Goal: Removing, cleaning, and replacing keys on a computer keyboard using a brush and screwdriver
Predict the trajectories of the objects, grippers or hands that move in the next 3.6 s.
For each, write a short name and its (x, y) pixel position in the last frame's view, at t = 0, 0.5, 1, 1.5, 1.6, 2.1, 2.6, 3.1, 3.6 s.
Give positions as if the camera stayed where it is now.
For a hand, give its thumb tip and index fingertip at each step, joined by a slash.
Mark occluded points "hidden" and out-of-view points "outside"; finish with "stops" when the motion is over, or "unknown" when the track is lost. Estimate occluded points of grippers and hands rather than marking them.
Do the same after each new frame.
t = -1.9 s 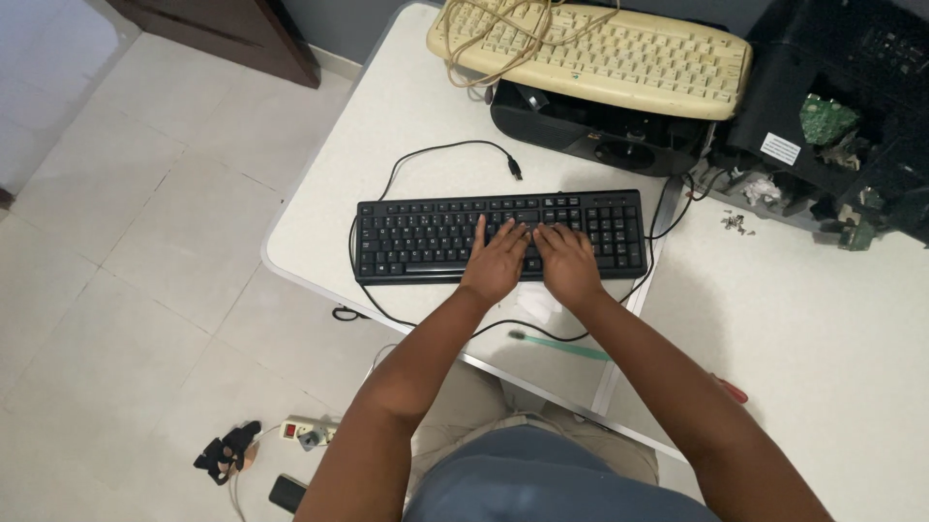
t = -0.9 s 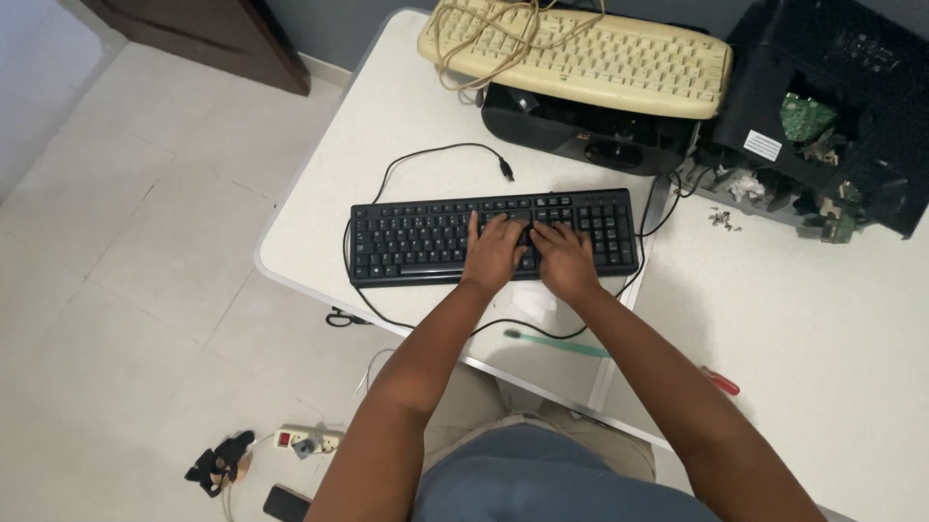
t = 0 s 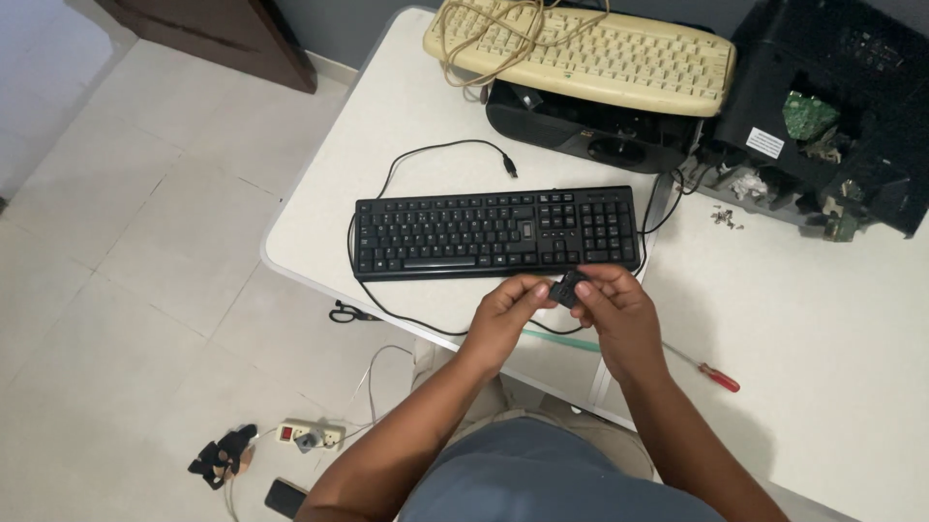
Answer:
large black Enter keycap: (569, 289) (541, 290) (539, 284) (548, 288) (546, 290) (556, 305) (553, 309) (553, 317) (555, 309)
green toothbrush: (566, 341) (566, 341) (563, 336) (601, 328) (604, 323) (609, 322) (615, 322) (616, 323) (624, 316)
left hand: (546, 285)/(553, 285) (523, 290)/(536, 281) (521, 285)/(539, 256) (541, 302)/(545, 261) (545, 305)/(545, 262) (551, 320)/(556, 275) (540, 315)/(562, 279) (542, 316)/(570, 291) (542, 305)/(568, 280)
right hand: (581, 286)/(581, 268) (574, 311)/(580, 295) (574, 343)/(571, 335) (615, 337)/(609, 328) (622, 330)/(616, 323) (627, 331)/(620, 324) (634, 337)/(626, 323) (636, 337)/(626, 321) (643, 324)/(633, 320)

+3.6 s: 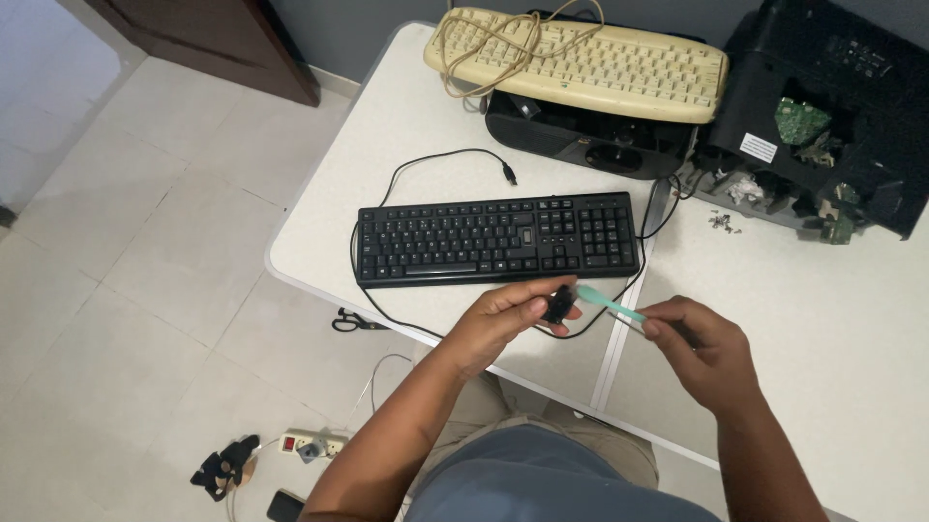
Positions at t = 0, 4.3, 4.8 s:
green toothbrush: (627, 312) (583, 309) (583, 309)
left hand: (546, 301)/(571, 277) (508, 268)/(499, 247) (507, 265)/(499, 244)

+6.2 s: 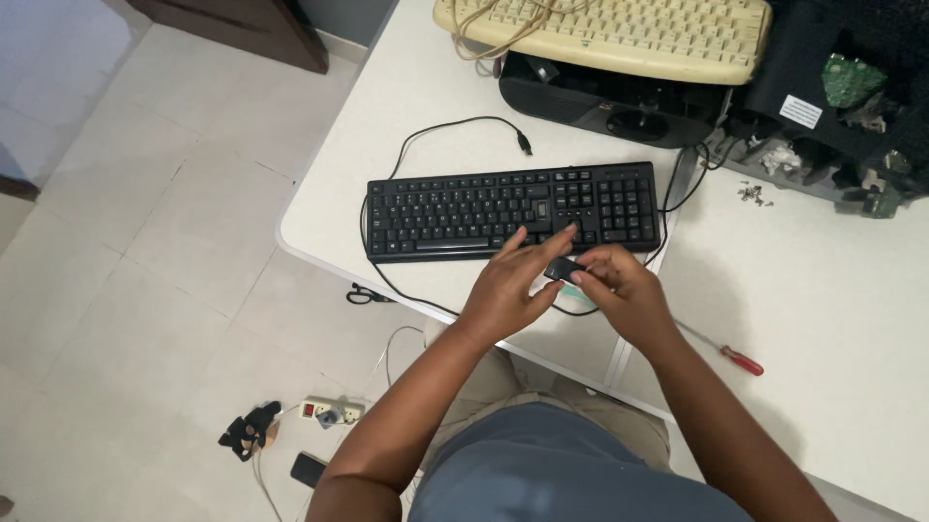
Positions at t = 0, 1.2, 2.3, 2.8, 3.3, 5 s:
large black Enter keycap: (563, 270) (543, 202) (543, 201) (543, 207) (540, 198) (540, 206)
left hand: (564, 286)/(574, 233) (539, 275)/(535, 240) stops
right hand: (579, 280)/(581, 259) (547, 205)/(542, 189) (544, 219)/(536, 205) (543, 224)/(539, 213) (554, 233)/(539, 207) unknown

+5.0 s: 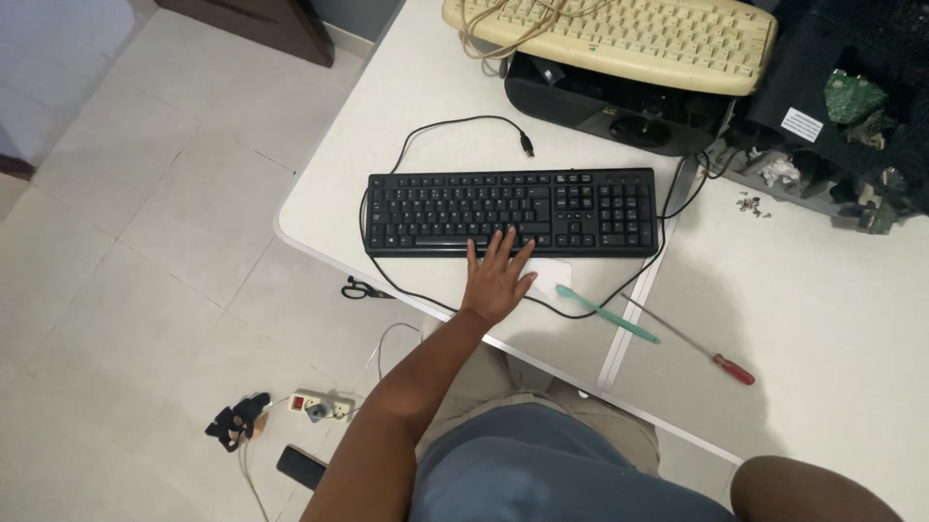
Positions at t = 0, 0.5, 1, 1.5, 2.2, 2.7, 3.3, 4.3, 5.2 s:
red-handled screwdriver: (692, 342) (692, 342) (677, 339) (659, 288) (540, 265) (465, 250) (403, 250) (417, 251) (457, 216)
left hand: (534, 276)/(532, 244) (376, 233)/(359, 219) (375, 238)/(367, 223) (375, 247)/(372, 231) (379, 248)/(372, 230) (381, 250)/(372, 231) (384, 250)/(372, 235) (383, 249)/(372, 235) (386, 244)/(382, 231)

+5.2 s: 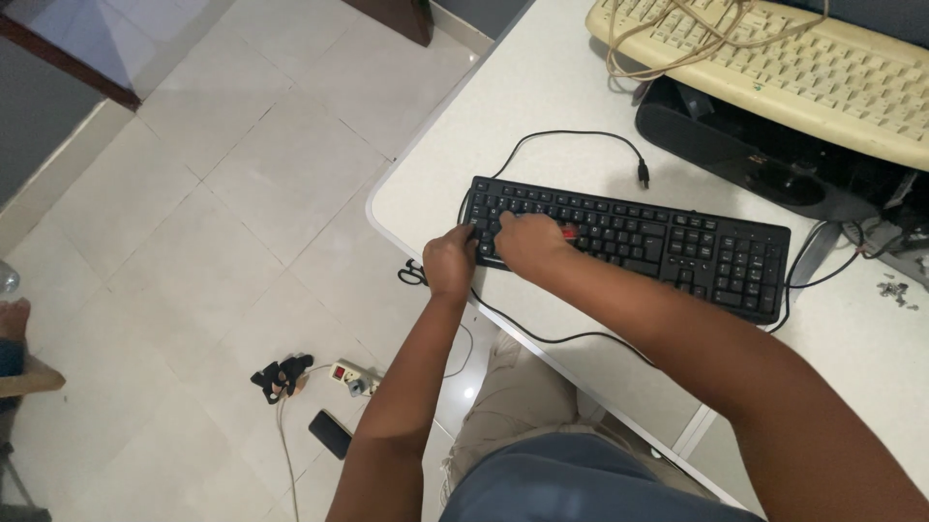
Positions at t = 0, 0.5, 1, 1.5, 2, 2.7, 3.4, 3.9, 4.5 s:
red-handled screwdriver: (559, 231) (498, 259) (499, 236) (576, 270) (628, 334) (591, 298) (594, 256) (557, 234) (551, 232)
small black keycap: hidden (478, 239) (478, 239) (478, 246) (529, 285) (506, 277) stops
left hand: (475, 242)/(473, 229) (476, 240)/(473, 225) (472, 239)/(476, 226) (485, 242)/(485, 240) (533, 295)/(530, 289) (509, 279)/(494, 266) (482, 236)/(477, 236) stops
right hand: (517, 241)/(514, 243) (525, 277)/(504, 258) (520, 252)/(505, 243) (594, 285)/(573, 264) (652, 359)/(635, 337) (613, 317)/(591, 293) (537, 249)/(539, 253) (514, 245)/(515, 248) (543, 235)/(528, 235)

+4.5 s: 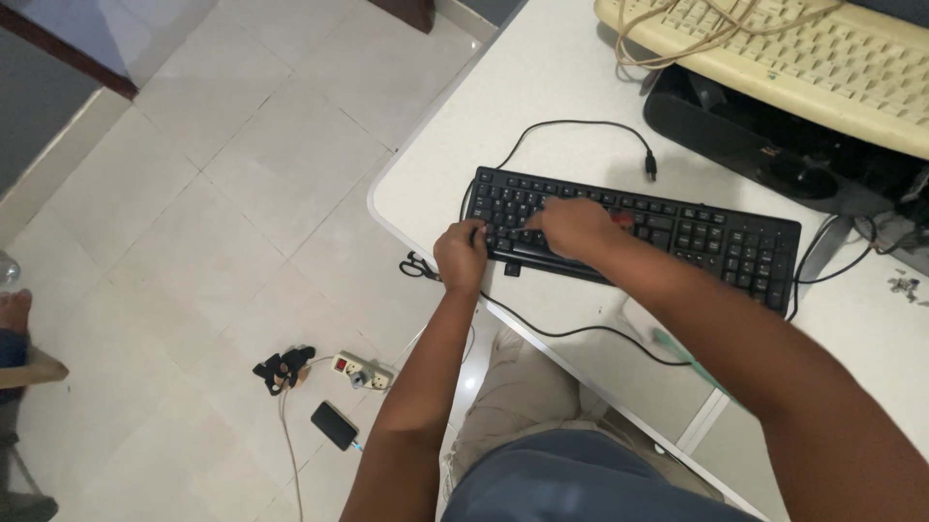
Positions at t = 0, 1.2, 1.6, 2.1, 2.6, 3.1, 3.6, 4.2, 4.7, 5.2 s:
red-handled screwdriver: (559, 225) (525, 251) (571, 290) (613, 320) (550, 259) (611, 268) (591, 263) (523, 245) (611, 278) (580, 306)
small black keycap: hidden (484, 230) (517, 268) (539, 278) (529, 280) stops
small black keycap: hidden hidden hidden hidden hidden hidden hidden (516, 231) (518, 232) (550, 290)
left hand: (483, 229)/(482, 227) (489, 229)/(485, 227) (532, 275)/(520, 261) (551, 285)/(535, 270) (490, 242)/(483, 226) (498, 231)/(496, 223) (497, 230)/(494, 223) (511, 227)/(496, 222) (511, 230)/(500, 231) (559, 291)/(547, 286)
right hand: (550, 228)/(535, 228) (543, 259)/(522, 245) (591, 302)/(572, 283) (630, 339)/(614, 316) (574, 270)/(550, 258) (554, 253)/(549, 252) (543, 254)/(541, 249) (549, 267)/(523, 245) (553, 263)/(529, 245) (611, 326)/(577, 301)

